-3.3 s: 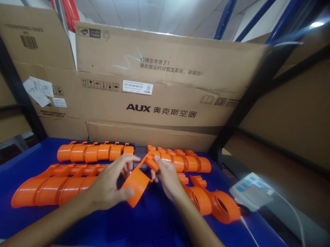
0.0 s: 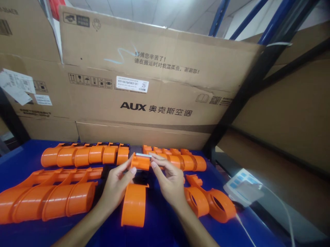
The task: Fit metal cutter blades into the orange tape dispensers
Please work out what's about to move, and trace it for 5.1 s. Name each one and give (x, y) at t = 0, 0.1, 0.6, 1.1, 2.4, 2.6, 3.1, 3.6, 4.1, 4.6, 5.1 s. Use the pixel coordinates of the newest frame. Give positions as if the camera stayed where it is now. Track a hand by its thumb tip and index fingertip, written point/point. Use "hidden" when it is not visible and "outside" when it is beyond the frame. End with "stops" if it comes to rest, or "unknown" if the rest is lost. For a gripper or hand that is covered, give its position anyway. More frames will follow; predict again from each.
orange tape dispenser: (135, 196) (136, 197) (121, 184) (126, 187) (139, 198) (138, 200) (132, 197) (133, 201) stops
metal cutter blade: (144, 155) (143, 156) (129, 146) (134, 150) (145, 157) (144, 158) (136, 155) (137, 157) stops
black plastic roller: hidden hidden hidden hidden (146, 163) (145, 163) (136, 160) (137, 162) stops
small blue plastic end cap: hidden hidden hidden hidden hidden hidden hidden hidden (151, 163) (147, 168) (144, 166)
left hand: (135, 167)/(136, 161) (136, 168)/(136, 161) (122, 156)/(121, 160) (126, 159)/(126, 156) (140, 171)/(137, 159) (140, 172)/(138, 160) (135, 168)/(132, 162) (137, 168)/(135, 160) stops
right hand: (153, 164)/(150, 161) (153, 164)/(150, 161) (143, 181)/(143, 180) (143, 184)/(142, 182) (152, 166)/(150, 160) (150, 167)/(148, 161) (152, 179)/(149, 177) (153, 172)/(150, 173) (152, 165)/(155, 161) (148, 170)/(149, 173) (148, 171)/(151, 174)

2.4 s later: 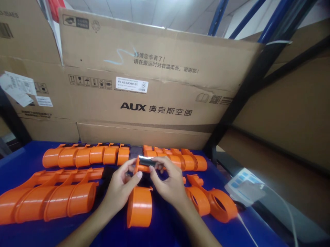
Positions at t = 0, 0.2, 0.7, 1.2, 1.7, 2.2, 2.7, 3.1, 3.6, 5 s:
orange tape dispenser: (140, 198) (139, 200) (133, 197) (134, 201) (136, 202) (135, 202) (136, 202) (135, 216) (132, 217) (133, 211)
metal cutter blade: (146, 157) (145, 158) (137, 155) (137, 157) (138, 159) (137, 158) (137, 158) hidden hidden hidden
black plastic roller: (147, 163) (146, 164) (137, 160) (137, 162) (138, 163) (137, 163) (137, 163) hidden hidden hidden
small blue plastic end cap: hidden hidden hidden hidden (151, 163) (147, 168) (145, 166) (153, 179) (143, 180) (135, 168)
left hand: (140, 171)/(137, 159) (141, 172)/(139, 160) (136, 168)/(133, 163) (138, 168)/(136, 160) (138, 167)/(137, 160) (137, 167)/(137, 159) (138, 167)/(137, 159) (148, 181)/(147, 161) (145, 176)/(145, 163) (135, 165)/(144, 164)
right hand: (152, 166)/(151, 160) (151, 167)/(149, 161) (153, 179)/(149, 177) (153, 172)/(151, 173) (153, 165)/(155, 161) (149, 170)/(149, 173) (148, 171)/(151, 174) (153, 166)/(148, 162) (147, 166)/(146, 166) (158, 159)/(160, 167)

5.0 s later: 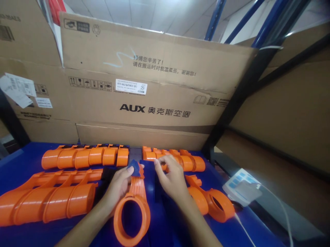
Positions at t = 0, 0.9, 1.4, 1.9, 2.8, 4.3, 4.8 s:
orange tape dispenser: (133, 211) (147, 183) (147, 181) (145, 178) (135, 165) (111, 160) (30, 151)
blue plastic guard strip: hidden (153, 161) (149, 165) (148, 165) (143, 173) hidden hidden
left hand: (134, 165)/(143, 164) (131, 166)/(130, 157) (133, 169)/(129, 155) (132, 172)/(128, 153) (133, 169)/(126, 156) (106, 169)/(113, 148) (23, 159)/(33, 141)
right hand: (157, 159)/(159, 167) (156, 164)/(155, 157) (150, 169)/(150, 159) (148, 172)/(147, 157) (143, 181)/(144, 160) (166, 154)/(146, 159) (165, 155)/(145, 162)

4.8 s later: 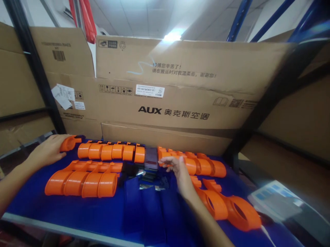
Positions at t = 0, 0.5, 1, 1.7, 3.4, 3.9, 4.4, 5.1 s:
orange tape dispenser: (69, 143) (70, 151) stops
orange tape dispenser: (108, 183) (108, 183) (109, 185) (125, 183) hidden (133, 169) stops
left hand: (65, 149)/(72, 136) (75, 148)/(80, 136) (106, 197)/(123, 175) (119, 195)/(136, 177) unknown
right hand: (182, 156)/(162, 161) (183, 155)/(163, 159) (186, 156)/(166, 160) (171, 159)/(162, 164) (153, 179)/(147, 177) (148, 177)/(142, 177) (147, 177)/(144, 182) (148, 178)/(146, 181)

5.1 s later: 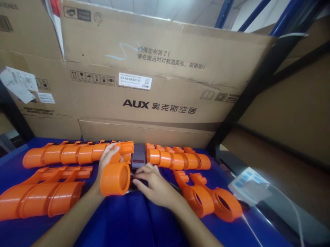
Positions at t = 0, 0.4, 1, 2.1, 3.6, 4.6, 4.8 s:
orange tape dispenser: (116, 174) (119, 176) (131, 191) (131, 191) (122, 179) (130, 187) (134, 194)
metal cutter blade: hidden (151, 160) (155, 155) (155, 155) (133, 144) (139, 151) (143, 155)
black plastic roller: hidden hidden hidden hidden hidden (156, 155) (147, 158)
left hand: (120, 146)/(118, 145) (122, 148)/(120, 145) (136, 158)/(132, 150) (136, 157)/(131, 151) (125, 150)/(123, 148) (134, 156)/(130, 150) (139, 161)/(135, 153)
right hand: (135, 181)/(133, 183) (154, 158)/(155, 158) (161, 155)/(162, 151) (161, 155)/(163, 153) (148, 176)/(146, 171) (162, 159)/(163, 156) (156, 162)/(156, 158)

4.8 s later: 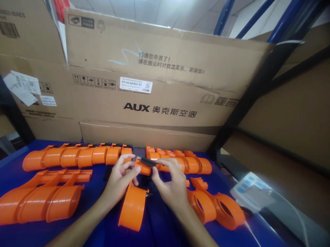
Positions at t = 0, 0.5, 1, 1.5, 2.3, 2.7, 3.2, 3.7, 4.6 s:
orange tape dispenser: (134, 199) (134, 199) (132, 200) (132, 200) (131, 198) (133, 200) (134, 200) (134, 201) (132, 217)
black plastic roller: (147, 162) (144, 162) (139, 162) (139, 163) (138, 162) (140, 163) (139, 163) (140, 164) hidden
small blue plastic end cap: hidden hidden hidden hidden (151, 169) (151, 166) (150, 168) (147, 170) (147, 180)
left hand: (140, 165)/(135, 157) (142, 171)/(138, 156) (138, 167)/(135, 156) (139, 167)/(135, 156) (138, 166)/(134, 155) (141, 167)/(136, 158) (140, 166)/(136, 157) (142, 168)/(136, 157) (149, 179)/(153, 164)
right hand: (157, 166)/(156, 162) (153, 168)/(150, 162) (156, 181)/(156, 182) (154, 186)/(154, 185) (151, 169)/(152, 168) (155, 165)/(153, 161) (151, 170)/(154, 176) (148, 172)/(152, 180) (150, 170)/(151, 165)

